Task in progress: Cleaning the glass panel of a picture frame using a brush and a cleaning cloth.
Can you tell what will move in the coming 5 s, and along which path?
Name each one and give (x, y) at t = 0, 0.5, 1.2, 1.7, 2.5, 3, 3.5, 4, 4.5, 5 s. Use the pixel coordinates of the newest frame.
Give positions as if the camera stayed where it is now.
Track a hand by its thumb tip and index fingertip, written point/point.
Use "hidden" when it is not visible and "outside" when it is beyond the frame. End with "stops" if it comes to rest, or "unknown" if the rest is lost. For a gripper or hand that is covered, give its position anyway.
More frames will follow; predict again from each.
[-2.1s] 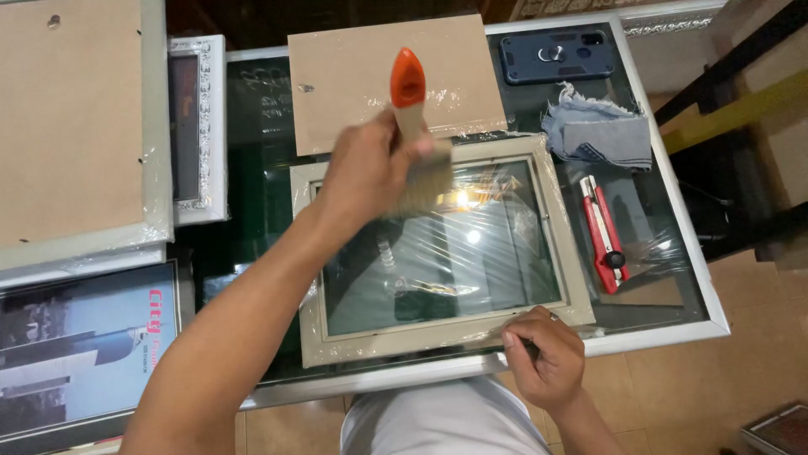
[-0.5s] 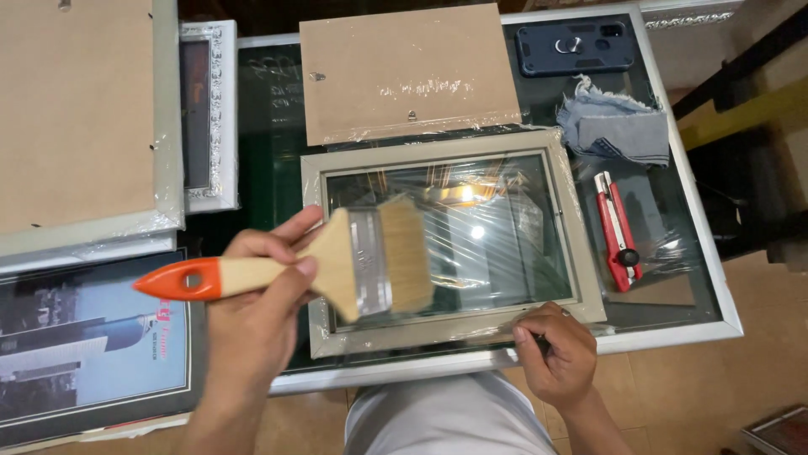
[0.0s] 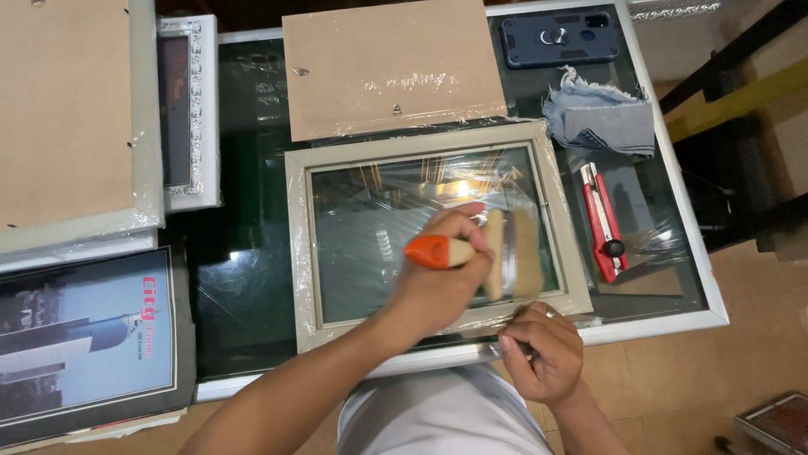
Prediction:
wide paintbrush with orange-tipped wooden handle: (482, 254) (376, 320) (302, 247) (319, 206) (299, 208) (362, 240) (275, 249) (400, 284) (428, 217) (508, 292)
left hand: (486, 258)/(484, 255) (365, 355)/(354, 335) (364, 353)/(281, 292) (382, 359)/(297, 279) (373, 351)/(295, 279) (373, 350)/(294, 277) (375, 350)/(296, 279) (374, 348)/(297, 274) (376, 347)/(299, 276) (377, 350)/(285, 277)
right hand: (504, 333)/(503, 341) (470, 360)/(478, 304) (367, 250)/(327, 226) (398, 184)/(390, 140) (529, 162)/(521, 118) (396, 232)/(388, 194) (531, 189)/(535, 150) (477, 271)/(468, 228) (551, 206)/(543, 180) (565, 293)/(529, 256)

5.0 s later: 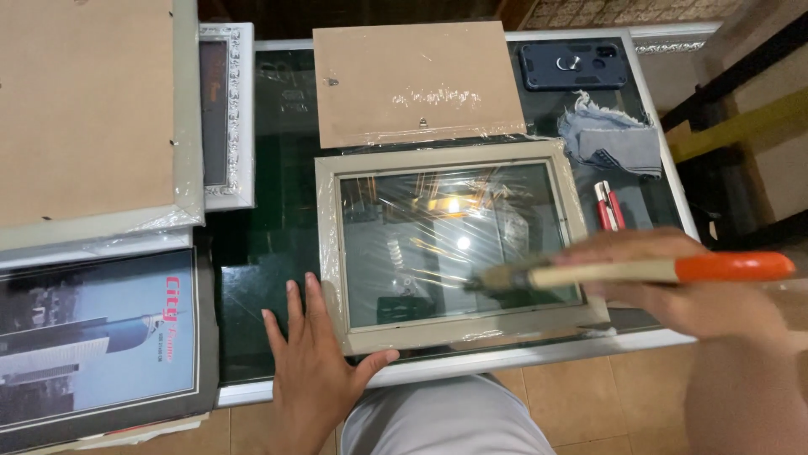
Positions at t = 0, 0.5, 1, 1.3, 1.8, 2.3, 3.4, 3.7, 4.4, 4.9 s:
wide paintbrush with orange-tipped wooden handle: (600, 272) (505, 326) (400, 335) (630, 229) (696, 253) (697, 264) stops
frayed grey-blue cleaning cloth: (610, 138) (610, 138) (610, 138) (610, 138) (610, 138) (595, 134) (470, 276) (472, 238) (496, 213) (393, 229)
left hand: (396, 354)/(309, 281) (396, 356)/(317, 282) (392, 353)/(316, 281) (395, 368)/(309, 281) (360, 240)/(307, 196) (328, 195)/(307, 192) (447, 249)/(435, 255) (360, 208)/(341, 183) (333, 198)/(322, 163) (333, 198)/(321, 162)
right hand: (589, 293)/(556, 260) (521, 344)/(485, 326) (419, 323)/(366, 344) (661, 230)/(694, 178) (695, 247)/(709, 238) (610, 138)/(617, 141) (484, 256)/(480, 218) (488, 241)/(486, 205) (485, 256)/(500, 205) (405, 266)/(399, 232)

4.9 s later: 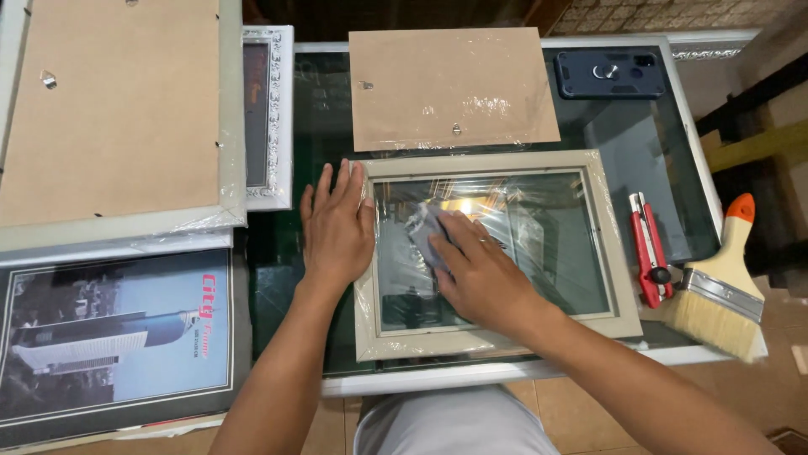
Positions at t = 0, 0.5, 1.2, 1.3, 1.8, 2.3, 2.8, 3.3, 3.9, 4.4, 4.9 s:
frayed grey-blue cleaning cloth: (433, 235) (500, 210) (459, 244) (469, 237) (475, 234) (501, 250) (476, 236) (491, 252) (491, 250) (487, 239) (529, 205)
left hand: (368, 200)/(357, 164) (467, 247)/(461, 201) (466, 251)/(456, 193) (469, 257)/(459, 195) (512, 309)/(509, 165) (481, 257)/(476, 224) (470, 227)/(471, 219) (476, 236)/(457, 225) (448, 243)/(446, 198) (376, 225)/(360, 187) (376, 224)/(361, 188)
right hand: (436, 270)/(432, 236) (559, 194)/(533, 181) (481, 260)/(490, 233) (477, 265)/(478, 249) (494, 240)/(503, 213) (541, 236)/(540, 209) (500, 254)/(507, 211) (498, 243)/(512, 217) (502, 240)/(517, 216) (493, 275)/(478, 247) (541, 220)/(525, 206)

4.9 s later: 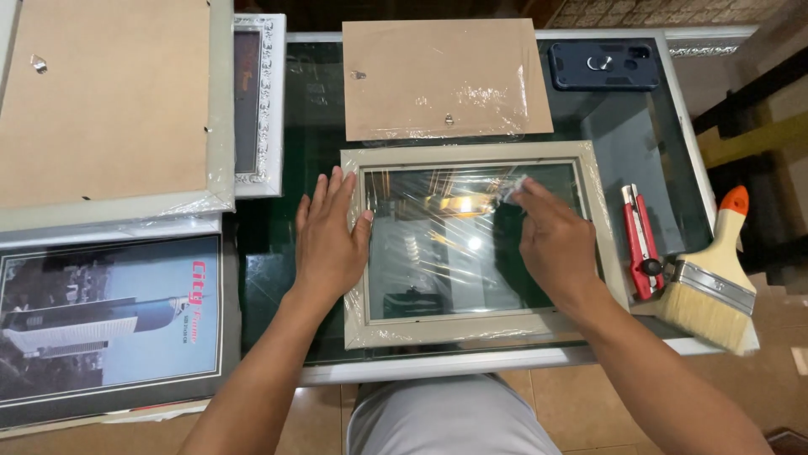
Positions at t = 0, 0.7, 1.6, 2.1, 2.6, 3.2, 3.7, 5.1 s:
frayed grey-blue cleaning cloth: (518, 195) (408, 214) (387, 192) (388, 188) (429, 179) (443, 189) (465, 180) (557, 173)
left hand: (366, 214)/(351, 178) (360, 212)/(349, 173) (364, 244)/(333, 190) (387, 267)/(370, 197) (357, 169)/(361, 148) (359, 160)/(362, 146) stops
right hand: (531, 210)/(515, 197) (378, 304)/(391, 225) (357, 278)/(372, 201) (368, 253)/(372, 200) (398, 229)/(412, 186) (404, 262)/(425, 200) (439, 231)/(450, 185) (515, 205)/(547, 175)

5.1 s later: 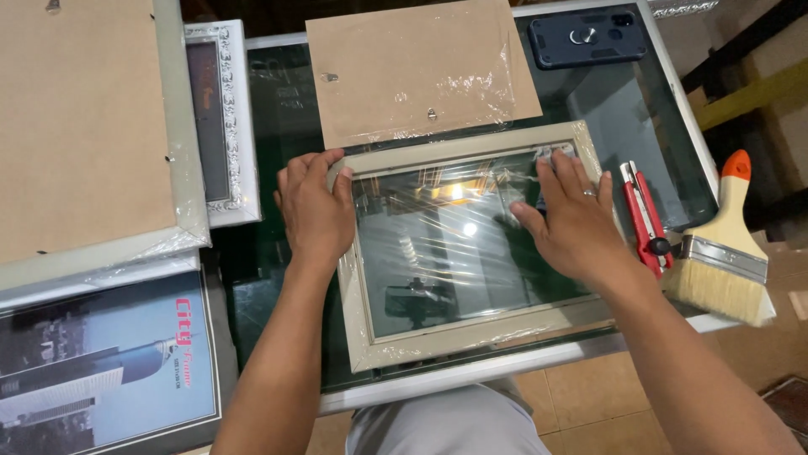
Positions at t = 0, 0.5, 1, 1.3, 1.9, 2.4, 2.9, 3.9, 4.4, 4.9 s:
frayed grey-blue cleaning cloth: (553, 166) (537, 209) (366, 197) (384, 262) (550, 259) (534, 213) (424, 211) (506, 217) (495, 202) (403, 209)
right hand: (513, 205)/(541, 167) (501, 266)/(524, 213) (371, 258)/(355, 216) (410, 304)/(377, 279) (562, 271)/(541, 244) (539, 206)/(542, 204) (431, 234)/(409, 213) (518, 281)/(519, 199) (512, 228)/(500, 217) (402, 256)/(385, 221)

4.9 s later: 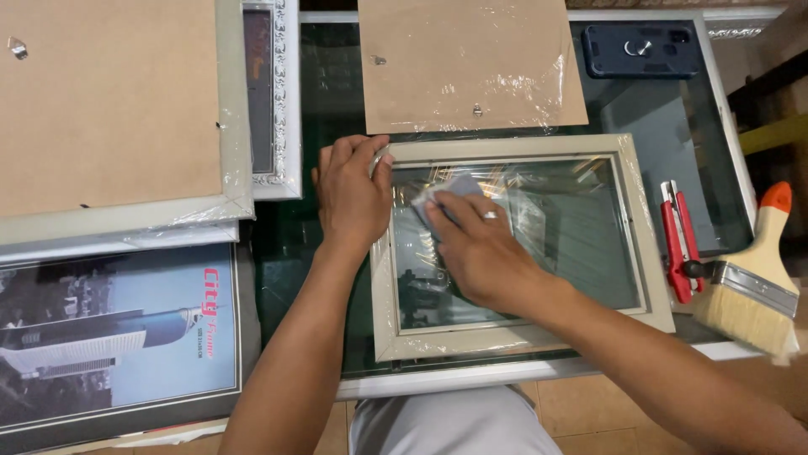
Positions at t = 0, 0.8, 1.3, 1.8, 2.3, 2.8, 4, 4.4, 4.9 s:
frayed grey-blue cleaning cloth: (448, 201) (568, 271) (569, 252) (538, 226) (578, 180) (410, 221) (415, 294) (601, 292) (425, 236)
right hand: (442, 249)/(428, 211) (578, 298)/(551, 291) (574, 238)/(582, 233) (549, 260)/(547, 242) (578, 205)/(584, 190) (417, 239)/(409, 231) (439, 299)/(423, 308) (632, 289)/(598, 302) (438, 252)/(425, 245)

